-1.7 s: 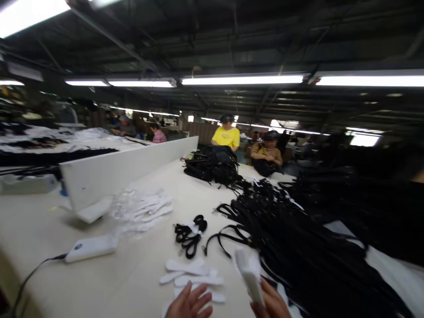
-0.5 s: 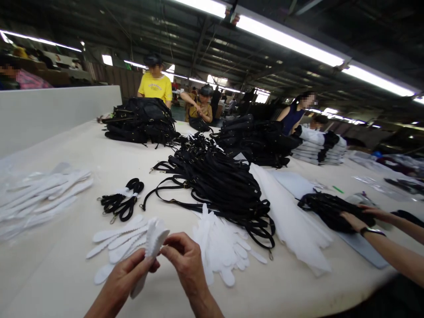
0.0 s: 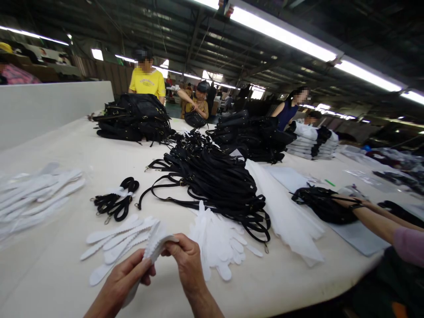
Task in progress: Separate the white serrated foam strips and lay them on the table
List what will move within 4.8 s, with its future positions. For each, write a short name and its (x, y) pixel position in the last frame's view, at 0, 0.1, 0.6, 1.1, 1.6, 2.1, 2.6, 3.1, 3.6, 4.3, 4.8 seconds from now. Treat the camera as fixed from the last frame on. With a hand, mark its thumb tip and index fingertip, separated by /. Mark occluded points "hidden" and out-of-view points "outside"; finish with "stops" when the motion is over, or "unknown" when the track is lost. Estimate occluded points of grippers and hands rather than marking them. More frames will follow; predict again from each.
stack of white serrated foam strips: (147, 258) (147, 258) (133, 257) (146, 262) (121, 258) (151, 268) (152, 266) (139, 260) (138, 262) (148, 249) (151, 251)
white serrated foam strip: (161, 245) (161, 244) (197, 235) hidden hidden hidden hidden hidden hidden hidden hidden
white serrated foam strip: hidden hidden hidden (158, 245) (178, 270) hidden hidden hidden hidden hidden hidden
left hand: (154, 255)/(157, 260) (153, 254)/(156, 253) (141, 246)/(143, 247) (154, 256)/(156, 255) (132, 247)/(133, 244) (161, 261)/(158, 259) (159, 256)/(159, 254) (144, 248)/(148, 252) (145, 252)/(151, 252) (150, 253)/(154, 256) unknown
right hand: (166, 240)/(163, 244) (167, 239)/(162, 242) (209, 222)/(212, 214) (159, 243)/(161, 244) (196, 232)/(193, 228) (183, 243)/(184, 238) (164, 249)/(163, 246) (205, 222)/(209, 208) (149, 241)/(147, 242) (178, 235)/(178, 230) unknown

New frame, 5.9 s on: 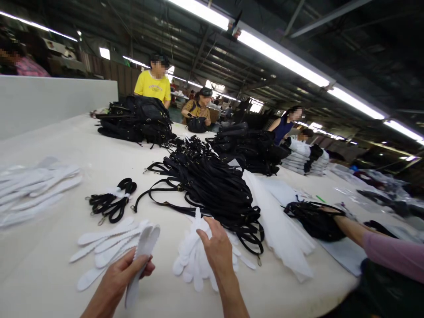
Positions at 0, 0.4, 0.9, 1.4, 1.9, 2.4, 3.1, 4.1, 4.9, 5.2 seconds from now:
stack of white serrated foam strips: (141, 262) (142, 264) (130, 265) (141, 269) (137, 272) (140, 275) (137, 277) (131, 270) (141, 256) (137, 277)
white serrated foam strip: hidden (153, 244) (194, 239) hidden hidden hidden hidden hidden hidden hidden
white serrated foam strip: hidden hidden hidden (159, 259) (193, 243) hidden hidden hidden hidden hidden
white serrated foam strip: hidden hidden hidden hidden hidden hidden hidden hidden (169, 252) (196, 241)
left hand: (151, 251)/(150, 256) (151, 255)/(152, 257) (139, 248)/(142, 253) (146, 251)/(151, 259) (147, 255)/(149, 262) (152, 263)/(154, 271) (147, 258)/(150, 266) (143, 252)/(145, 258) (146, 253)/(148, 265) (148, 259)/(151, 268)
right hand: (200, 231)/(202, 217) (156, 244)/(153, 246) (207, 226)/(209, 215) (170, 236)/(168, 238) (210, 229)/(213, 215) (158, 241)/(157, 244) (204, 228)/(207, 214) (208, 225)/(208, 217) (193, 227)/(190, 233) (210, 230)/(214, 219)

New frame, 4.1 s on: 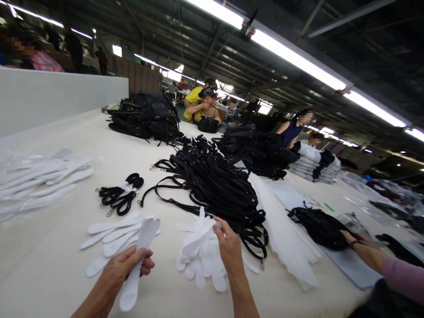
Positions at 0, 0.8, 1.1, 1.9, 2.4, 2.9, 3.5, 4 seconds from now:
stack of white serrated foam strips: (138, 263) (147, 251) (142, 271) (149, 252) (141, 269) (131, 263) (144, 272) (137, 269)
white serrated foam strip: hidden (174, 249) (200, 241) hidden hidden hidden hidden hidden
white serrated foam strip: hidden hidden hidden (167, 254) (193, 242) hidden hidden hidden
left hand: (150, 246)/(150, 253) (152, 248)/(153, 259) (154, 253)/(156, 263) (152, 250)/(154, 259) (151, 252)/(154, 261) (141, 246)/(142, 254) (158, 254)/(158, 265) (147, 246)/(151, 257)
right hand: (214, 226)/(213, 218) (198, 226)/(195, 231) (214, 231)/(219, 220) (186, 230)/(185, 221) (197, 231)/(197, 224) (195, 232)/(193, 236) (171, 239)/(169, 234) (216, 223)/(214, 226)

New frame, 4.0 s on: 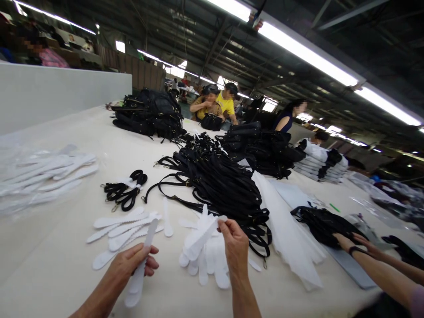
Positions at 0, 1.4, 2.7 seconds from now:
left hand: (152, 242)/(155, 252) (124, 256)/(130, 259) (125, 230)/(129, 223)
right hand: (220, 221)/(218, 223) (168, 233)/(165, 223) (192, 246)/(187, 244)

